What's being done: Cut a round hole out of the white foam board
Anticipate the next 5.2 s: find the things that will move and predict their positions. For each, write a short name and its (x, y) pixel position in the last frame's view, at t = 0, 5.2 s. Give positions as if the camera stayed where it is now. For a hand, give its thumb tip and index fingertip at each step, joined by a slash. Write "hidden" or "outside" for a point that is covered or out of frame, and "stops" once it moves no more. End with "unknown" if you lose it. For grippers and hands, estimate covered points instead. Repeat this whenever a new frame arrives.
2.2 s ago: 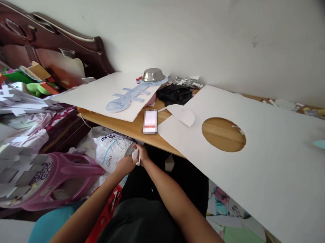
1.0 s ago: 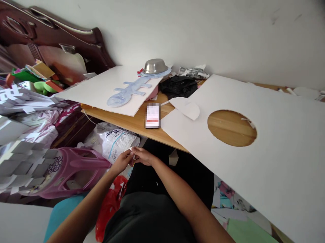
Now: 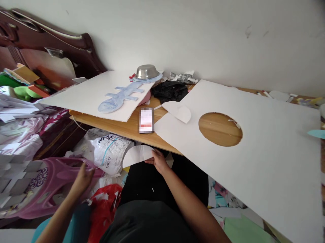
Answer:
white foam half-circle piece: (178, 111) (173, 166)
left hand: (102, 158)/(101, 159) (168, 157)/(158, 141)
right hand: (152, 149)/(150, 149) (192, 198)/(189, 190)

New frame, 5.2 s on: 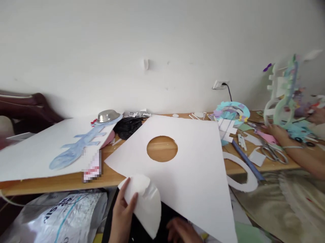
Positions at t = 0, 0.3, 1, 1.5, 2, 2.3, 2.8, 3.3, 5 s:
white foam half-circle piece: (145, 201) (150, 202) (153, 210) (150, 213) (151, 237) outside outside outside (154, 221)
left hand: (137, 193)/(128, 180) (148, 206)/(131, 182) (156, 236)/(145, 187) (138, 214)/(142, 211) (149, 221)/(144, 227) outside (139, 225)/(141, 230) (139, 236)/(138, 209) (136, 229)/(135, 200)
right hand: (166, 228)/(164, 220) (169, 228)/(170, 200) (154, 216)/(158, 179) (149, 217)/(155, 193) outside/(146, 219) outside/(145, 234) (151, 230)/(149, 228) (151, 237)/(149, 220) (142, 239)/(148, 242)

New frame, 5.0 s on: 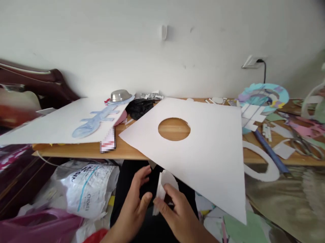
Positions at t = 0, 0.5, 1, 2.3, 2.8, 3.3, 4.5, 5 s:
white foam half-circle piece: (166, 188) (171, 187) (168, 196) (160, 224) (100, 190) hidden hidden hidden
white foam board with round hole: (193, 145) (193, 145) (193, 145) (193, 145) (193, 145) (190, 147) (255, 108) (190, 146)
left hand: (149, 191)/(147, 168) (154, 215)/(158, 182) (157, 204)/(165, 190) (142, 188)/(146, 187) (89, 191)/(87, 187) (157, 177)/(165, 164) (162, 115)/(168, 102) (138, 160)/(140, 152)
right hand: (154, 199)/(159, 202) (149, 204)/(161, 207) (153, 198)/(158, 207) outside unknown

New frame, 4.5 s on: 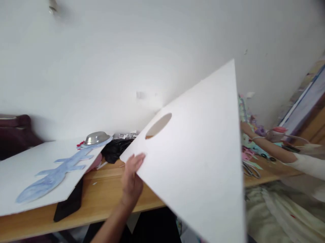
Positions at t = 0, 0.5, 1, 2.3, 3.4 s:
white foam board with round hole: (190, 152) (167, 187) (153, 194) (160, 189) (160, 189)
yellow utility knife: hidden (207, 135) hidden (155, 142) (158, 144)
left hand: (136, 161)/(140, 150) (111, 221)/(115, 206) (100, 206)/(112, 191) (136, 155)/(139, 153) (134, 154)/(138, 152)

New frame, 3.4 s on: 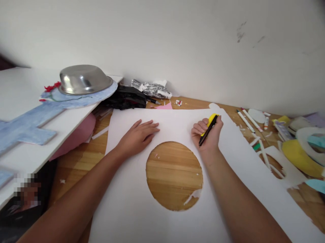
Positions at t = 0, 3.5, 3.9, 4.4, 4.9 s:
yellow utility knife: (209, 129) (199, 124) (194, 126) (172, 121) (170, 122)
left hand: (152, 135)/(160, 132) (115, 166)/(113, 149) (183, 180)/(176, 178) (181, 184)/(178, 184) (182, 184)/(179, 183)
right hand: (220, 115)/(209, 124) (207, 114)/(186, 122) (179, 124)/(179, 130) (158, 124)/(160, 131) (155, 126)/(158, 134)

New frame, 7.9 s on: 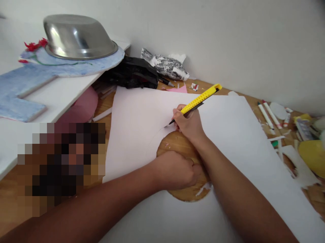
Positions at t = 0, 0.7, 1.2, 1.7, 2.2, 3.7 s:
yellow utility knife: (196, 104) (202, 104) (202, 104) (203, 104) (206, 112) (211, 112)
left hand: (191, 174)/(186, 174) (192, 174)/(187, 173) (191, 173)/(186, 173) (193, 175)/(187, 174) (194, 174)/(186, 171) (181, 147)/(182, 143)
right hand: (172, 110)/(177, 119) (179, 107)/(181, 117) (176, 109)/(180, 120) (179, 108)/(181, 118) (177, 118)/(175, 121) (183, 113)/(183, 121)

